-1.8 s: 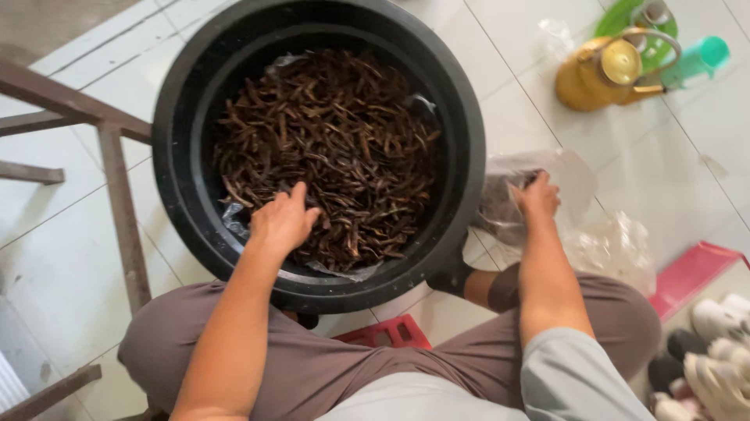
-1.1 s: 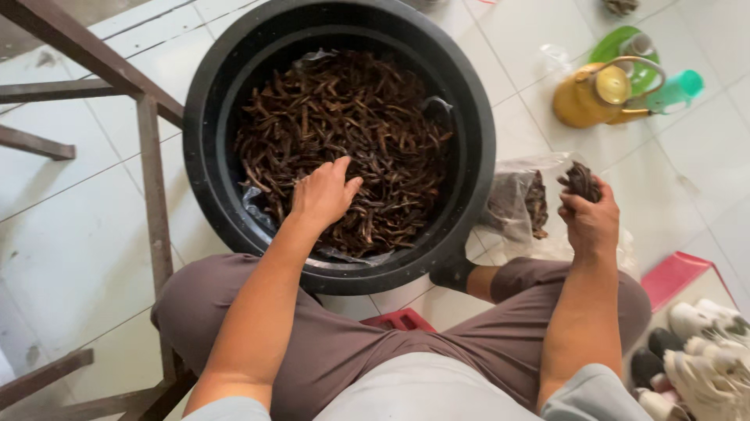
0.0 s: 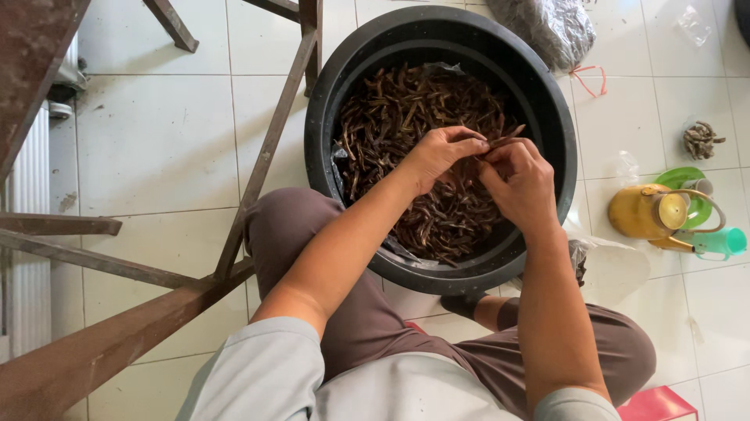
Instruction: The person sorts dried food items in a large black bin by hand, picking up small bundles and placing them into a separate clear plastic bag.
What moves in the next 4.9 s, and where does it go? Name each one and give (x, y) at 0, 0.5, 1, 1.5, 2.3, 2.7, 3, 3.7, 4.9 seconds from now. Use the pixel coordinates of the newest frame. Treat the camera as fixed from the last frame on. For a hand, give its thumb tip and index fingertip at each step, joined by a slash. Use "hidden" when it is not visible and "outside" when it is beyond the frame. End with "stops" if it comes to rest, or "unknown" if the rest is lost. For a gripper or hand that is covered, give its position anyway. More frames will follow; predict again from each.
first handful of dried brown strips: (483, 154) (470, 146) (467, 154) (472, 151) (476, 159) (468, 161) (480, 148) (487, 153) (482, 146)
left hand: (482, 143)/(485, 142) (469, 127)/(470, 129) (462, 132)/(470, 127) (473, 138)/(475, 131) (475, 133)/(484, 129) (462, 125)/(479, 132) (476, 146)/(480, 148) (483, 159)/(489, 150) (480, 150)/(486, 143)
right hand: (485, 161)/(495, 155) (501, 156)/(512, 140) (496, 154)/(503, 136) (474, 163)/(488, 159) (515, 159)/(522, 140) (468, 168)/(481, 160) (492, 160)/(497, 154) (508, 157)/(499, 161) (503, 161)/(509, 148)

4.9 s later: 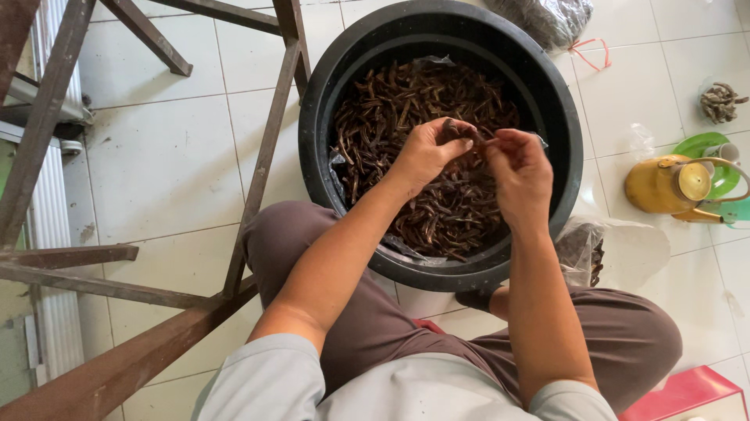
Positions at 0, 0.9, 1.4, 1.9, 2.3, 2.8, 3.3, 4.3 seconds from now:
first handful of dried brown strips: (471, 136) (488, 163) hidden hidden hidden hidden hidden hidden
left hand: (470, 140)/(476, 132) (443, 114)/(454, 124) (439, 140)/(450, 127) (417, 135)/(417, 123) (402, 128)/(406, 125) (398, 120)/(402, 118) (397, 109)/(402, 107) (401, 115)/(403, 116)
right hand: (493, 150)/(499, 136) (498, 140)/(506, 130) (492, 131)/(496, 115) (642, 241)/(642, 240) (567, 242)/(588, 256) (554, 245)/(588, 257) (550, 241)/(587, 252) (556, 250)/(580, 259)

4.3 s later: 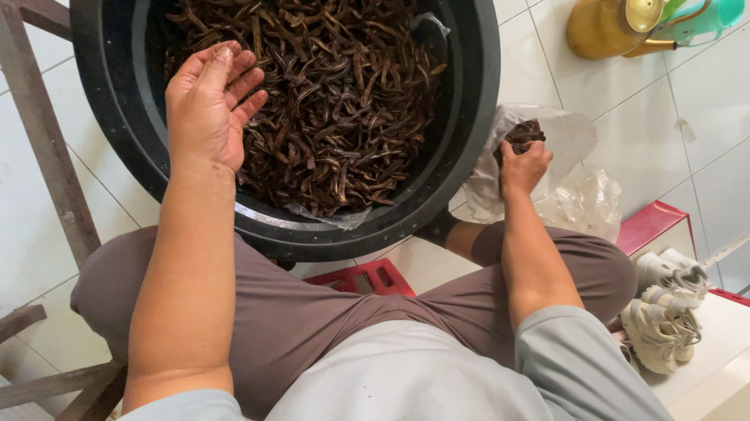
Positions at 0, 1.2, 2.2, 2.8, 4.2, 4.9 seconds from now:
second handful of dried brown strips: (521, 137) (525, 152) (405, 131) (381, 105) (382, 103) (371, 91)
left hand: (223, 52)/(231, 50) (225, 54)/(235, 52) (364, 91)/(370, 72) (333, 64)/(334, 56) (257, 13)/outside (281, 32)/outside
right hand: (503, 142)/(530, 145) (508, 151)/(519, 152) (388, 102)/(377, 93) (371, 94)/(364, 88) (365, 48)/(363, 69) (361, 50)/(354, 53)

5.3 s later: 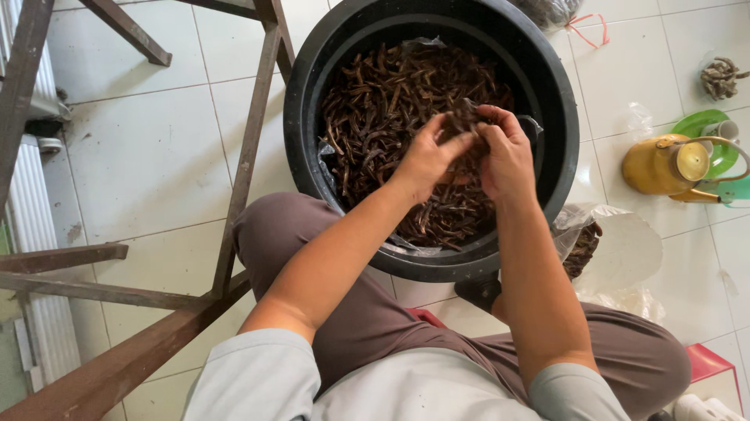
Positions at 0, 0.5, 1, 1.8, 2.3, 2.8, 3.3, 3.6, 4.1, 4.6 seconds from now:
second handful of dried brown strips: (464, 131) (455, 119) (453, 125) (450, 124) (447, 135) (443, 120) (435, 116) (440, 133) (443, 131) (441, 115)
left hand: (473, 134)/(469, 118) (444, 115)/(444, 111) (444, 115)/(446, 109) (441, 111)/(443, 114) (441, 107)/(448, 112) (428, 100)/(441, 101) (423, 101)/(427, 106) (436, 105)/(442, 111) (441, 105)/(446, 107) (452, 107)/(455, 103)
right hand: (484, 122)/(484, 108) (514, 96)/(515, 90) (514, 91)/(517, 66) (520, 67)/(519, 63) (463, 114)/(460, 95) (528, 82)/(527, 66) (493, 110)/(493, 100) (461, 113)/(461, 94) (505, 97)/(513, 73) (492, 91)/(500, 69)

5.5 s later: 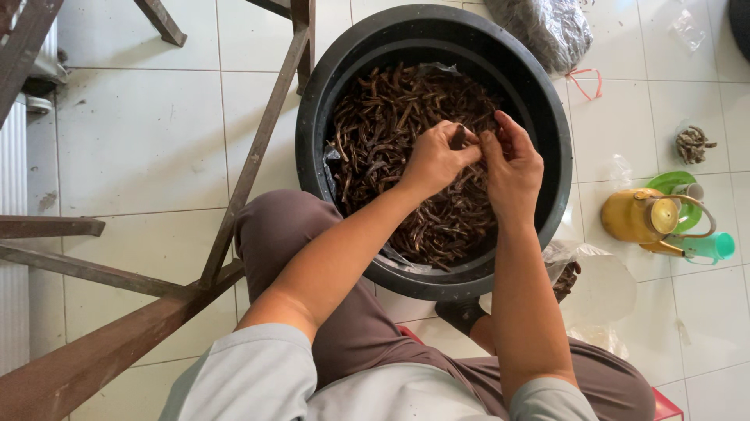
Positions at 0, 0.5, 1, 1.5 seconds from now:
left hand: (481, 147)/(477, 147) (468, 135)/(469, 139) (465, 139)/(469, 143) (474, 136)/(476, 134)
right hand: (490, 134)/(502, 112) (490, 133)/(498, 113) (475, 148)/(490, 127) (476, 153)/(488, 128)

